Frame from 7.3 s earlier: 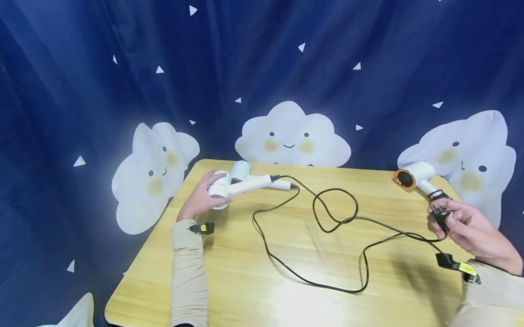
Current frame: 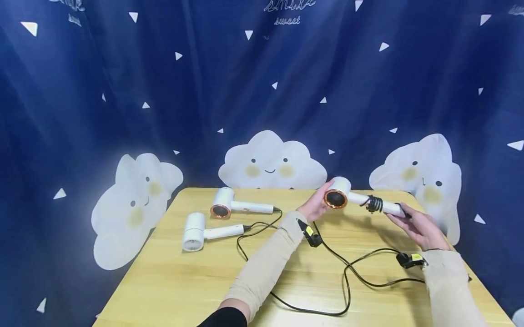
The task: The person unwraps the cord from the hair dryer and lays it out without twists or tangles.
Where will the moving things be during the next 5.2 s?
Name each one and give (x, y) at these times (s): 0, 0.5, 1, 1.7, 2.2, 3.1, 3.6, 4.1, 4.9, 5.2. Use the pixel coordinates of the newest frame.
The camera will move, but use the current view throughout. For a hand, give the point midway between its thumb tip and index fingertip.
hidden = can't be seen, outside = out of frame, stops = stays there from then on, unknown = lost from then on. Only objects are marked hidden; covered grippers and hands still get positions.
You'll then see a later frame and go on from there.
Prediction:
white hair dryer with orange ring and black cord: (359, 199) (332, 193) (302, 194) (274, 208) (270, 212) (266, 212) (272, 221) (273, 223) (265, 216) (260, 213)
left hand: (336, 183) (306, 183) (271, 190) (260, 205) (262, 210) (257, 209) (264, 218) (264, 219) (254, 213) (250, 211)
right hand: (399, 205) (367, 195) (338, 194) (310, 202) (305, 205) (309, 203) (297, 223) (307, 213) (302, 218) (297, 226)

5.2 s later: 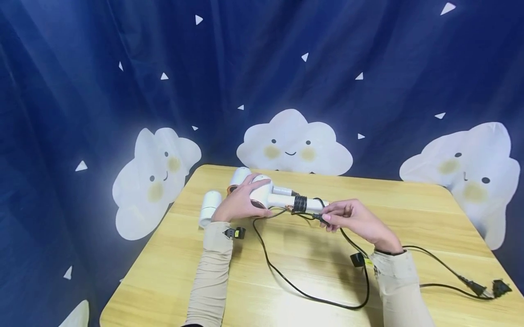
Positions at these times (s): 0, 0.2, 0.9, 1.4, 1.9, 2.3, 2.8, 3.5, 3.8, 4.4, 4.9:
right hand: (321, 218) (317, 225) (312, 232) (321, 223) (331, 203) (337, 194) (341, 191) (332, 218) (331, 235) (331, 235) (336, 217)

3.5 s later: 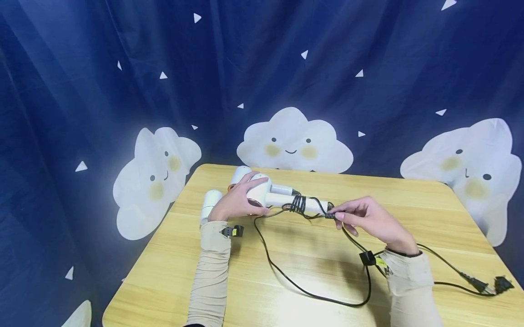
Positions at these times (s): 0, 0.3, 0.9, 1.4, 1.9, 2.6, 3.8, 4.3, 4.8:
right hand: (333, 217) (332, 234) (332, 234) (337, 215) (345, 193) (337, 195) (331, 231) (336, 222) (335, 207)

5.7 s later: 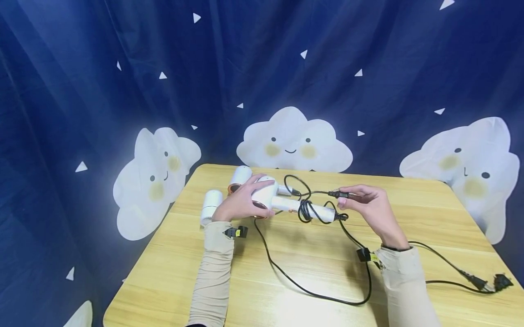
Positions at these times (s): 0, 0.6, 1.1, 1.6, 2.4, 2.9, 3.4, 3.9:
right hand: (338, 196) (338, 206) (337, 221) (343, 222) (341, 201) (345, 187) (334, 196) (325, 207)

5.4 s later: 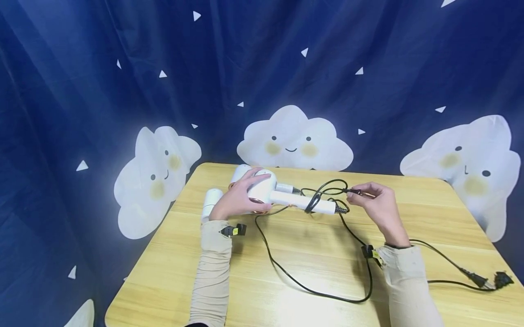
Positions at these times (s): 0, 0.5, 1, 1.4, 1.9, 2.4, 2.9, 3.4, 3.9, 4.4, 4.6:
right hand: (349, 193) (347, 186) (334, 200) (331, 215) (340, 211) (344, 195) (342, 187) (331, 204) (329, 213) (329, 217) (331, 213)

